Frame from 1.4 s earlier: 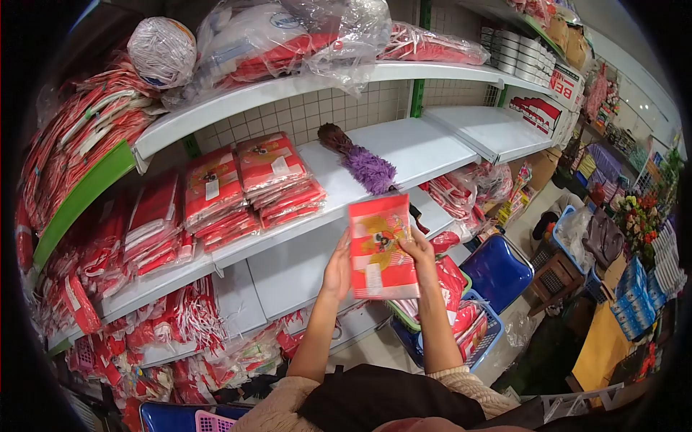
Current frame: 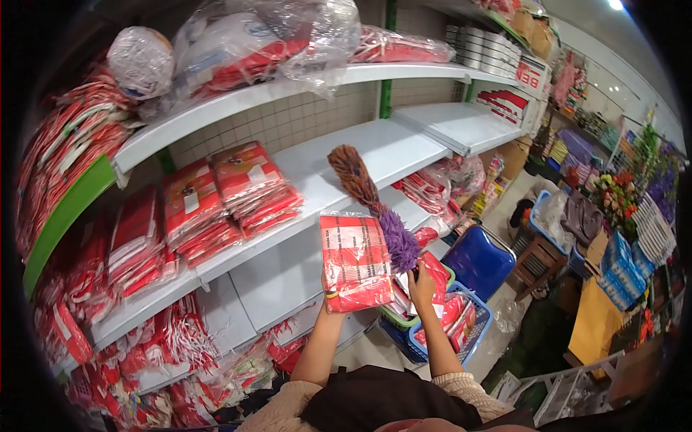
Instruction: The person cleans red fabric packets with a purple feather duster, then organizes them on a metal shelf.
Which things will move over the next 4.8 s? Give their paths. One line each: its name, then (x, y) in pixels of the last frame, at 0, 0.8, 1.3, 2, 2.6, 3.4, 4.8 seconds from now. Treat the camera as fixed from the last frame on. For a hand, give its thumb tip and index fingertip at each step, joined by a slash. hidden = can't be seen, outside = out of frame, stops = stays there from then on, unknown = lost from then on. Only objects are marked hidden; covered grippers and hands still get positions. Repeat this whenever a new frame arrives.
red fabric packet with gold emblem: (356, 262) (418, 266) (425, 268) (386, 248) (341, 237) (246, 200) (248, 179)
purple and brown feather duster: (391, 229) (490, 270) (477, 283) (457, 234) (358, 165) stops
left hand: (330, 254)/(355, 246) (402, 248)/(423, 247) (418, 243)/(437, 243) (371, 233)/(389, 227) (321, 229)/(341, 215) (224, 241)/(201, 217) (321, 278)/(321, 266)
right hand: (411, 270)/(417, 264) (498, 318)/(503, 317) (489, 328)/(496, 323) (472, 275)/(477, 274) (389, 182)/(389, 168) (258, 182)/(252, 169) (332, 277)/(330, 265)

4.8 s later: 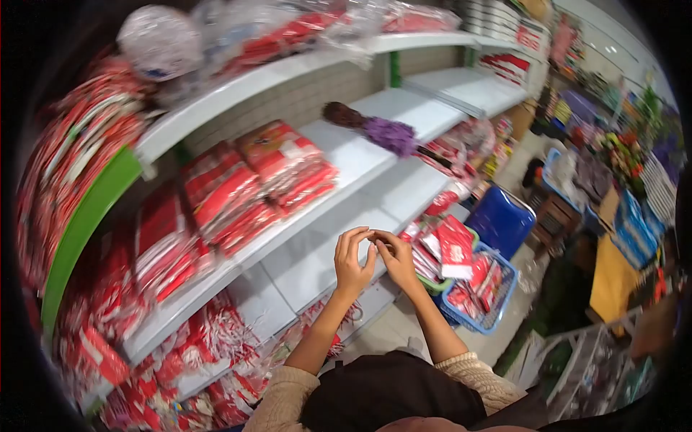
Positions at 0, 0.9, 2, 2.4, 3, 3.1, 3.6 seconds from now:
red fabric packet with gold emblem: (490, 281) (490, 281) (502, 282) (510, 256) (522, 203) (521, 195) (442, 174)
left hand: (371, 245)/(370, 233) (487, 289)/(489, 283) (490, 290)/(487, 297) (502, 261)/(510, 271) (513, 211)/(517, 215) (515, 205)/(519, 208) (444, 186)/(449, 175)
right hand: (379, 244)/(375, 232) (492, 306)/(492, 302) (496, 290)/(496, 294) (511, 269)/(513, 274) (527, 237)/(531, 239) (525, 237)/(530, 237) (481, 215)/(481, 217)

